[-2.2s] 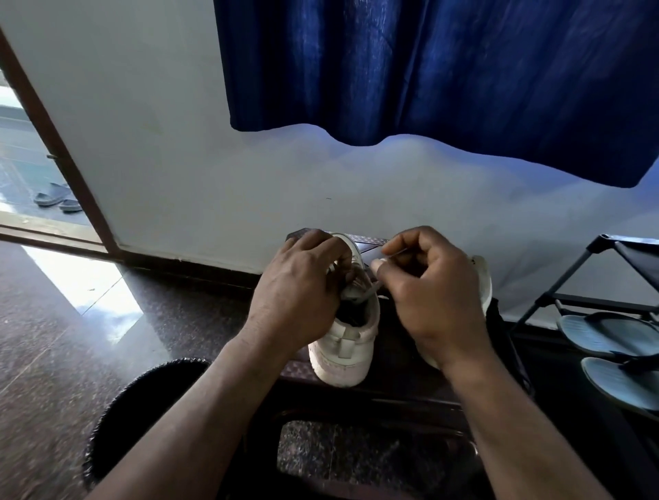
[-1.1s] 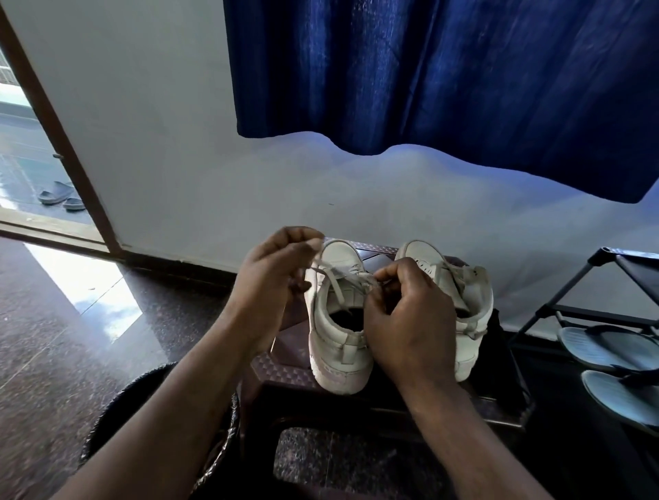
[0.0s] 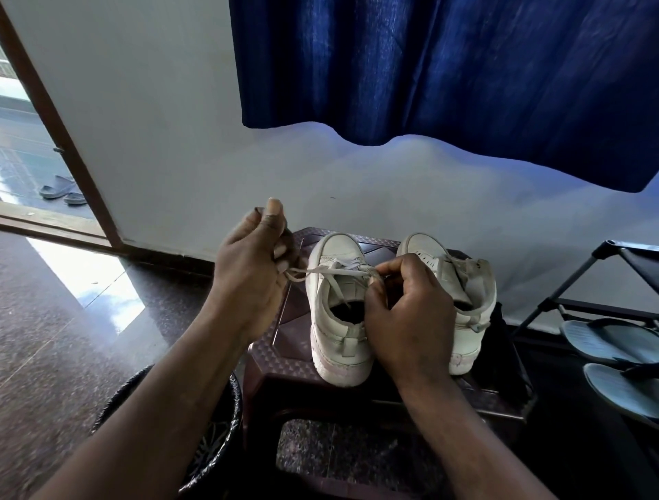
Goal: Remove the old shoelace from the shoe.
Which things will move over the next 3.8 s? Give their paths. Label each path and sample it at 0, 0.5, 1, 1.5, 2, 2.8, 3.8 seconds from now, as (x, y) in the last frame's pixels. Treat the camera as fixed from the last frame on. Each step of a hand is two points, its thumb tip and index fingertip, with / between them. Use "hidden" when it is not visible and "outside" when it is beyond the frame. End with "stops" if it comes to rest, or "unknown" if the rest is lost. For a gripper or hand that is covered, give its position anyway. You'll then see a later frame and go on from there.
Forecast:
white shoelace: (321, 271) (340, 272) (336, 274) (329, 270) (341, 270) (333, 280) (330, 276)
left hand: (280, 205)/(285, 228) (342, 249)/(339, 253) (355, 275)/(352, 271) (289, 243)/(293, 246) (333, 265)/(319, 279) (314, 264)/(299, 229) (343, 269)/(336, 265)
right hand: (375, 280)/(381, 273) (373, 277)/(380, 275) (373, 278)/(381, 274) (374, 277)/(381, 273) (354, 276)/(347, 245) (348, 271)/(345, 261) (349, 272)/(347, 264)

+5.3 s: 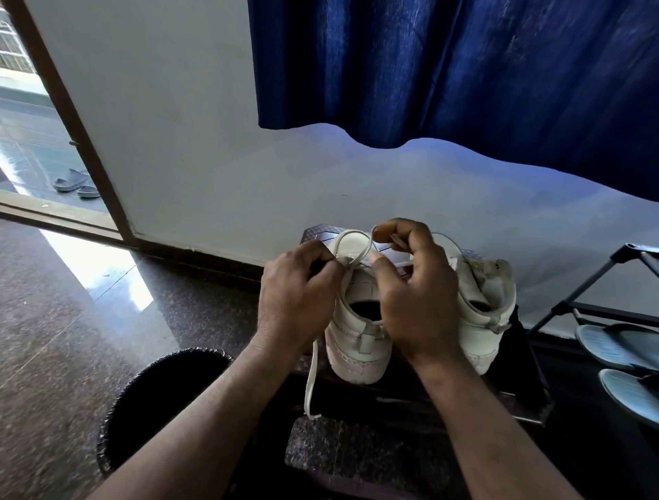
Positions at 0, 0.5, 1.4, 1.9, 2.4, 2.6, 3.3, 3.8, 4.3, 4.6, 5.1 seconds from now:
white shoelace: (356, 260) (373, 250) (385, 264) (384, 254) (371, 267) (373, 262) (365, 260) (344, 262) (344, 261) (346, 248) (366, 260)
left hand: (341, 257)/(334, 276) (343, 258)/(333, 275) (347, 258)/(335, 277) (345, 258)/(333, 275) (362, 274)/(373, 260) (366, 272)/(368, 260) (356, 242)/(350, 240) (337, 255)/(322, 268) (345, 238)/(329, 246) (318, 202)/(327, 223) (366, 251)/(354, 260)
right hand: (376, 254)/(378, 232) (407, 233)/(410, 233) (440, 223)/(436, 225) (439, 227)/(423, 237) (386, 266)/(392, 244) (385, 271)/(385, 252) (390, 272)/(382, 260) stops

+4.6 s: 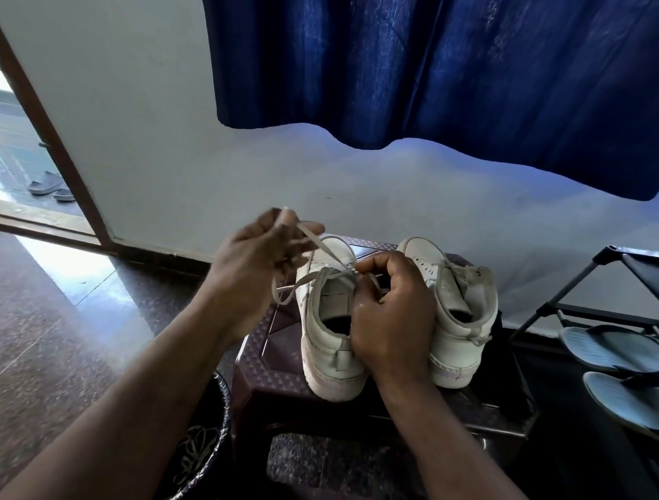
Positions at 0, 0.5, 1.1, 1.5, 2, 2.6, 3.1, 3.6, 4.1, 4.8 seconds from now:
white shoelace: (321, 258) (343, 270) (311, 270) (343, 271) (319, 274) (334, 275) (328, 269) (352, 271) (339, 276) (331, 274)
left hand: (291, 210)/(300, 232) (343, 260)/(330, 270) (300, 220)/(287, 229) (337, 255)/(335, 267) (289, 244)/(289, 259) (319, 263)/(309, 267) (312, 258)/(307, 270) (317, 259)/(305, 274) (309, 270)/(294, 283) (313, 266)/(298, 277)
right hand: (367, 280)/(361, 268) (368, 280)/(361, 268) (367, 279)/(360, 269) (367, 279)/(361, 268) (368, 277)/(358, 267) (347, 278)/(336, 259) (338, 275)/(335, 276) (330, 266)/(345, 260) (325, 281)/(326, 278) (342, 258)/(339, 269)

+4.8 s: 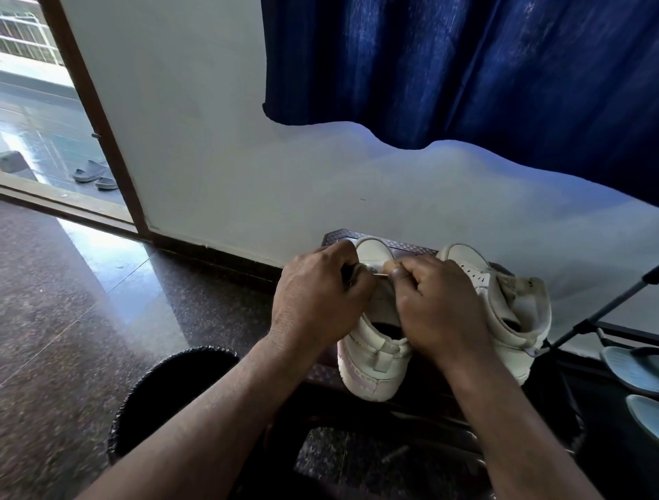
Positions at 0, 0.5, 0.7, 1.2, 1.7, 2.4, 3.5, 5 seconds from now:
white shoelace: (381, 275) (430, 261) (403, 275) (421, 257) (383, 271) (404, 269) (392, 272) (392, 263)
left hand: (367, 265)/(350, 275) (364, 266)/(350, 275) (365, 265)/(349, 275) (365, 265)/(351, 275) (367, 266)/(350, 276) (369, 266)/(382, 261) (389, 269)/(389, 266) (377, 252)/(387, 256)
right hand: (394, 260)/(388, 271) (498, 231)/(483, 238) (427, 243)/(422, 247) (469, 233)/(457, 243) (399, 256)/(396, 271) (437, 253)/(446, 242) (402, 279)/(405, 270) (410, 281)/(408, 270)

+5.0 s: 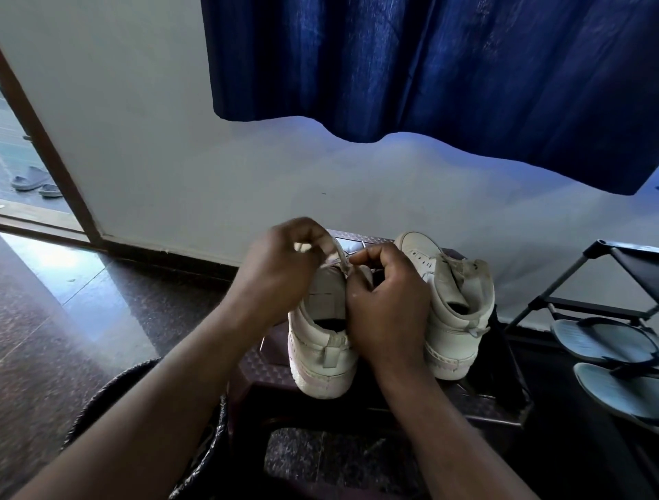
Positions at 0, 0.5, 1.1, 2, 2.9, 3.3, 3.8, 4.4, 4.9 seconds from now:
white shoelace: (338, 255) (332, 265) (339, 266) (335, 268) (345, 265) (328, 263) (321, 263) (344, 267) (355, 251)
left hand: (323, 244)/(331, 248) (325, 259)/(324, 263) (331, 258)/(318, 264) (320, 254)/(303, 274) (304, 264)/(300, 269) (309, 260)/(306, 262) (307, 261)/(304, 262) (306, 263)/(303, 267) (306, 262)/(301, 268)
right hand: (358, 271)/(355, 261) (353, 269)/(353, 263) (355, 270)/(354, 262) (347, 280)/(320, 251) (387, 239)/(385, 238) (346, 251)/(343, 259) (335, 261)/(339, 265) (382, 233)/(376, 237) (398, 222)/(389, 234)

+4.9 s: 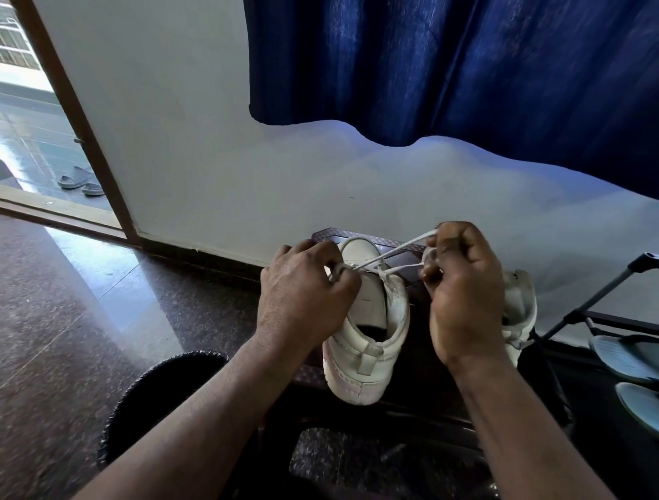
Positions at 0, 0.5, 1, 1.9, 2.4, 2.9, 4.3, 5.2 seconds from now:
white shoelace: (396, 258) (365, 270) (382, 270) (372, 270) (349, 269) (347, 261) (369, 270) (366, 271)
left hand: (346, 266)/(339, 272) (350, 267)/(343, 269) (347, 274)/(362, 256) (346, 265)/(362, 268) (360, 255)/(350, 262) (339, 251)/(343, 252) (366, 257)/(355, 252) (351, 263)/(351, 261)
right hand: (440, 230)/(432, 242) (382, 261)/(383, 270) (409, 255)/(425, 272) (394, 272)/(398, 283) (396, 277)/(400, 279) (400, 277)/(403, 279) (397, 276)/(401, 279) (395, 276)/(399, 277)

